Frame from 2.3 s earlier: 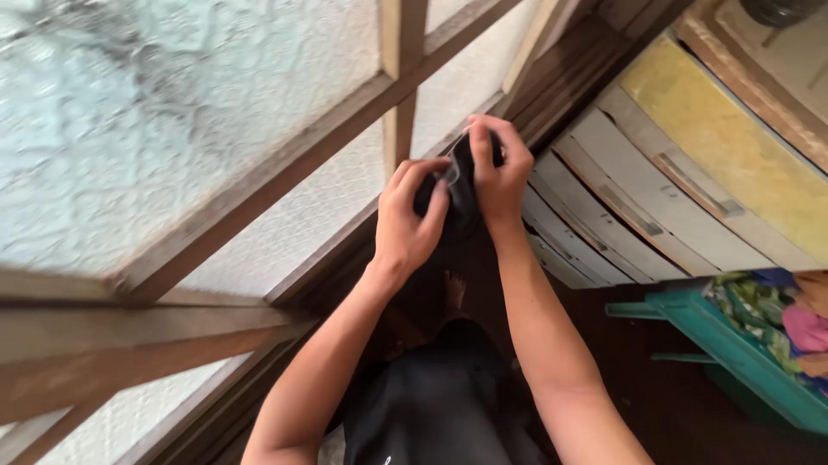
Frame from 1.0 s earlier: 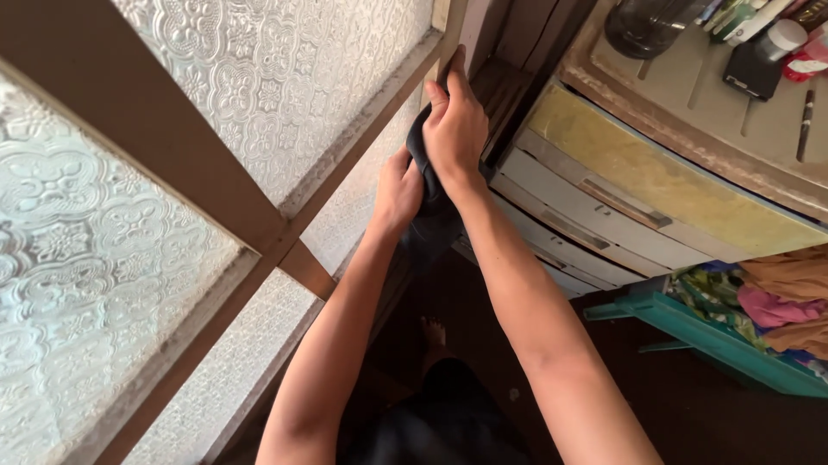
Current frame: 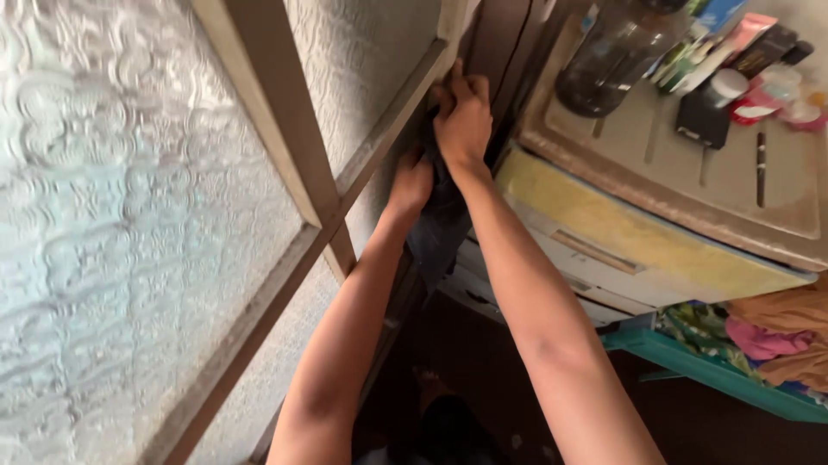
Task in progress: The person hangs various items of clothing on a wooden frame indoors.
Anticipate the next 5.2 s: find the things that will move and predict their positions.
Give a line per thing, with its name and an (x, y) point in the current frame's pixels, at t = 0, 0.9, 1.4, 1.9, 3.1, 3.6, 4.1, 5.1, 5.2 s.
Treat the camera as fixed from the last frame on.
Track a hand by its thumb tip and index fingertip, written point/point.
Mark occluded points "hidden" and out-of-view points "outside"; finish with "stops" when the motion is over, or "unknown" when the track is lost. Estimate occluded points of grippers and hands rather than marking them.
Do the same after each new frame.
black trousers: (440, 213) (477, 149) (486, 123) (497, 103) (493, 142) (503, 247) (489, 427) outside outside
wooden sliding window panel with frosted glass: (291, 220) (360, 128) (383, 101) (393, 89) (415, 101) stops
left hand: (427, 152)/(433, 136) (471, 77)/(474, 74) (482, 60)/(486, 57) (495, 44)/(496, 48) (476, 103)/(483, 86) (468, 204)/(481, 185) (437, 378)/(438, 350) outside outside
right hand: (449, 90)/(455, 60) (484, 24)/(488, 13) outside outside (523, 30)/(523, 35) (558, 135)/(541, 140) (554, 290)/(526, 282) outside/(410, 431) outside/(398, 433)

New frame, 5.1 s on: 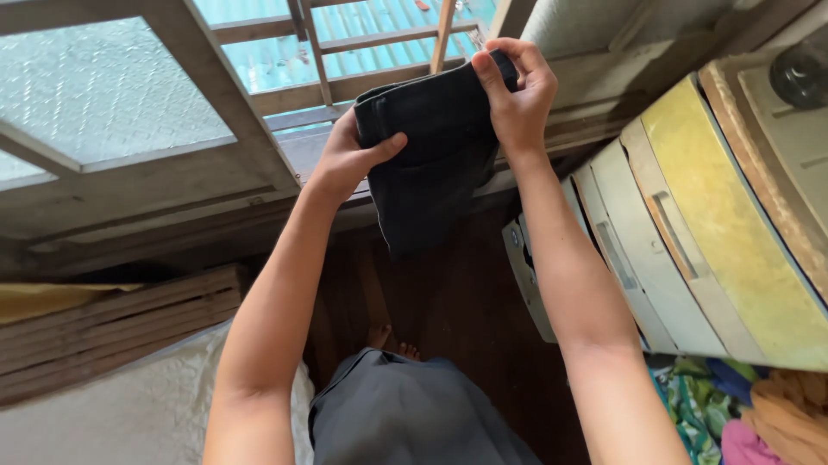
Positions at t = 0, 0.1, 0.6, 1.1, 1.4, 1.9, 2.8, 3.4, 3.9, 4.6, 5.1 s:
black trousers: (427, 155) (424, 151) (388, 134) (362, 48) outside outside outside outside outside outside outside
left hand: (406, 137)/(399, 102) (403, 133)/(396, 99) (350, 53)/(355, 33) outside outside outside outside outside outside outside outside
right hand: (478, 60)/(489, 47) (475, 49)/(484, 36) (461, 33)/(455, 6) outside outside outside outside outside outside outside outside

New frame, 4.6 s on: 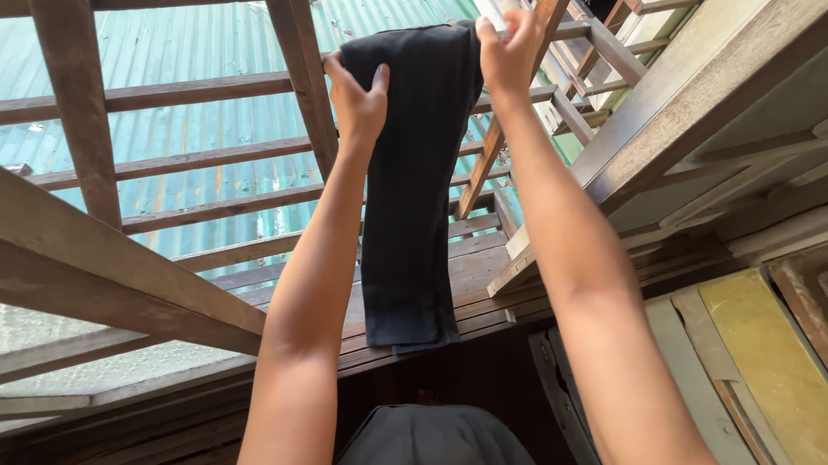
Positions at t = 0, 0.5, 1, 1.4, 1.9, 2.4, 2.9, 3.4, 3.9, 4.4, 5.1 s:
black trousers: (411, 174) (414, 170) (422, 144) (425, 130) (427, 123) (424, 124) (415, 121) (422, 109) (417, 110) stops
left hand: (383, 64)/(344, 52) (386, 125)/(374, 132) (367, 42)/(340, 36) (370, 71)/(345, 32) (392, 106)/(378, 109) (380, 109)/(379, 106) (359, 48)/(360, 38) (372, 63)/(373, 40) (365, 78)/(369, 35) (373, 104)/(368, 64) (488, 218)/(493, 215)
right hand: (483, 21)/(505, 15) (450, 119)/(458, 114) (470, 28)/(495, 21) (479, 45)/(495, 24) (471, 95)/(482, 93) (467, 99)/(477, 85) (466, 57)/(476, 37) (463, 59)/(468, 28) (460, 66)/(469, 31) (456, 94)/(467, 52) (534, 229)/(529, 224)

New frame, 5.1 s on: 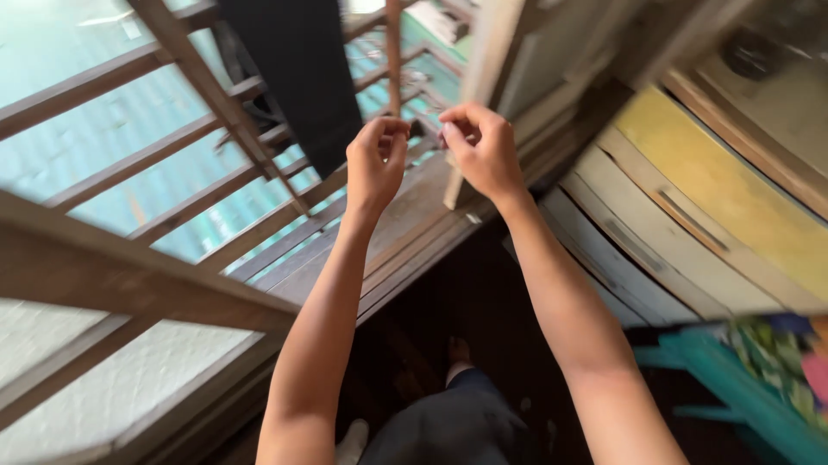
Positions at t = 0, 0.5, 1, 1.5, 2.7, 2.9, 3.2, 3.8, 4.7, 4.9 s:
left hand: (403, 131)/(406, 127) (615, 236)/(622, 231) (817, 453)/(824, 454) outside outside outside outside outside outside outside
right hand: (448, 123)/(441, 121) (662, 248)/(657, 243) outside outside outside outside outside outside outside unknown

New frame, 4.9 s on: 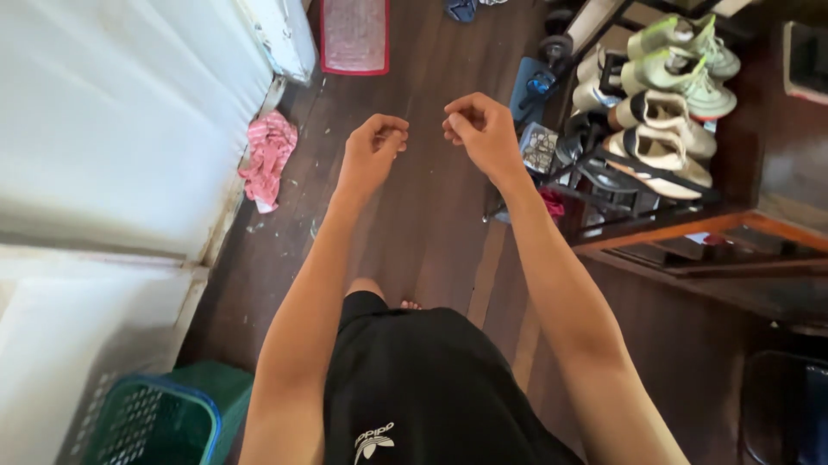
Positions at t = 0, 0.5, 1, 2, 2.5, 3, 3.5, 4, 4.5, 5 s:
left hand: (398, 132)/(404, 126) (388, 22)/(395, 20) outside outside outside outside outside outside outside outside
right hand: (454, 114)/(448, 111) (441, 3)/(437, 1) outside outside outside outside outside outside outside outside

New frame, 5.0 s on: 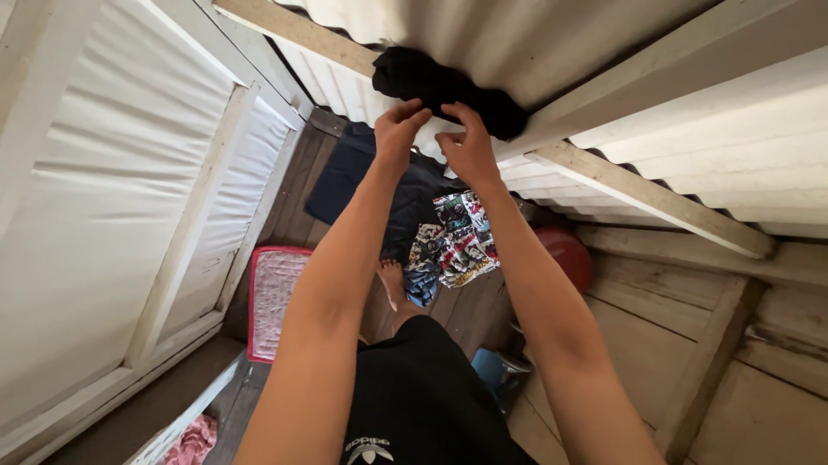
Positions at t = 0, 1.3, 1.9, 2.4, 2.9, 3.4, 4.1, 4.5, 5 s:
small black garment: (446, 90) (317, 176) (193, 403) outside outside outside outside outside outside
left hand: (427, 113)/(421, 101) (321, 213)/(320, 192) (190, 412)/(199, 402) outside outside outside outside outside outside
right hand: (438, 137)/(443, 107) (291, 176)/(284, 198) (154, 430)/(119, 440) outside outside outside outside outside outside

